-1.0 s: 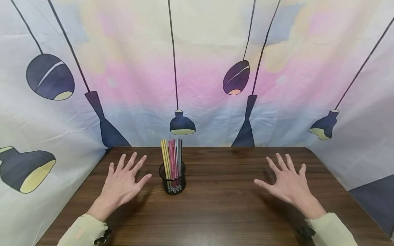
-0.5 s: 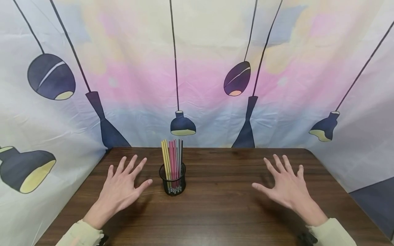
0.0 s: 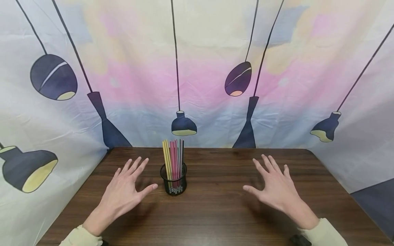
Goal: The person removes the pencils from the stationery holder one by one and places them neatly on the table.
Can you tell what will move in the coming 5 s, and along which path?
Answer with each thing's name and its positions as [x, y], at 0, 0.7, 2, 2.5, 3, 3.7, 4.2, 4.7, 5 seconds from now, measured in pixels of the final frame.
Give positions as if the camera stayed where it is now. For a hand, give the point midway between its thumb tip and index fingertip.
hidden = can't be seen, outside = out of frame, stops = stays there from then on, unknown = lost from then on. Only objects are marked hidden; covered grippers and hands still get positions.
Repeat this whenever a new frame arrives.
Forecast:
left hand: [147, 171] [154, 169] [162, 170] stops
right hand: [244, 172] [225, 172] [198, 167] [186, 162] [180, 159] [175, 157] stops

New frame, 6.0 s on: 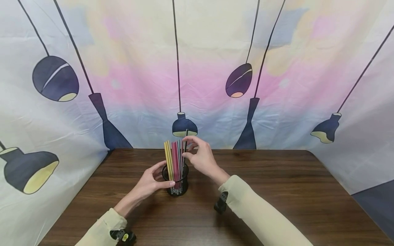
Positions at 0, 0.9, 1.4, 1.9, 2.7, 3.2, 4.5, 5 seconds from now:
black pencil: [185, 156] [196, 150] [204, 163] [207, 176] [208, 183] [206, 184] stops
right hand: [177, 148] [188, 140] [196, 153] [199, 166] [199, 173] [197, 175] stops

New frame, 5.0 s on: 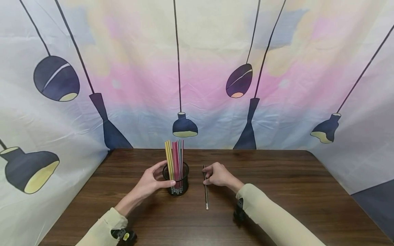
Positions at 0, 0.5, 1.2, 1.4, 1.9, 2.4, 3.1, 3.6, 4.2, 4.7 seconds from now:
right hand: [198, 178] [198, 177] [198, 172] [196, 170] [189, 165] [182, 161] [177, 158] [175, 156] stops

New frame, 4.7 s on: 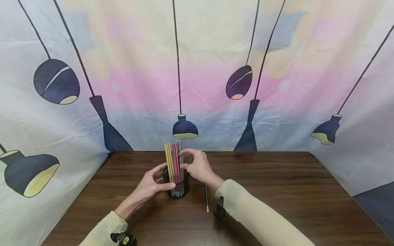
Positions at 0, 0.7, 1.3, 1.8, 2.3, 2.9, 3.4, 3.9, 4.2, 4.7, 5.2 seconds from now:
red pencil: [182, 167] [184, 165] [184, 164] [185, 159] [186, 148] [201, 154] [211, 167] [215, 179] [214, 182] [214, 184] [214, 186]
right hand: [174, 160] [176, 158] [176, 158] [176, 150] [178, 139] [193, 144] [203, 158] [206, 169] [206, 172] [206, 175] [204, 177]

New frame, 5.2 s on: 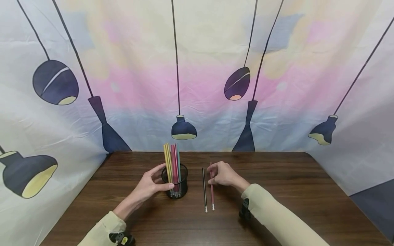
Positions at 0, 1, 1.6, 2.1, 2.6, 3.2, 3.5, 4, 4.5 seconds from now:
right hand: [203, 177] [202, 181] [202, 181] [203, 179] [198, 172] [186, 168] [180, 166] [174, 162] [173, 162]

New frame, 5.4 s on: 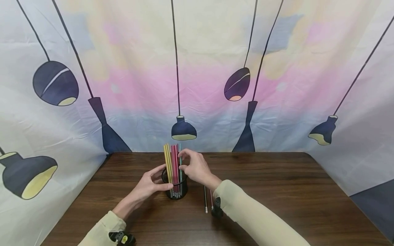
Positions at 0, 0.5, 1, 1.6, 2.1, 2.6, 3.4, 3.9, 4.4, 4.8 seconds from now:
light blue pencil: [181, 169] [181, 168] [182, 166] [183, 158] [184, 152] [186, 148] [203, 160] [214, 172] [217, 181] [217, 184]
right hand: [173, 162] [172, 161] [173, 157] [174, 150] [175, 143] [177, 140] [195, 151] [206, 163] [209, 172] [210, 175]

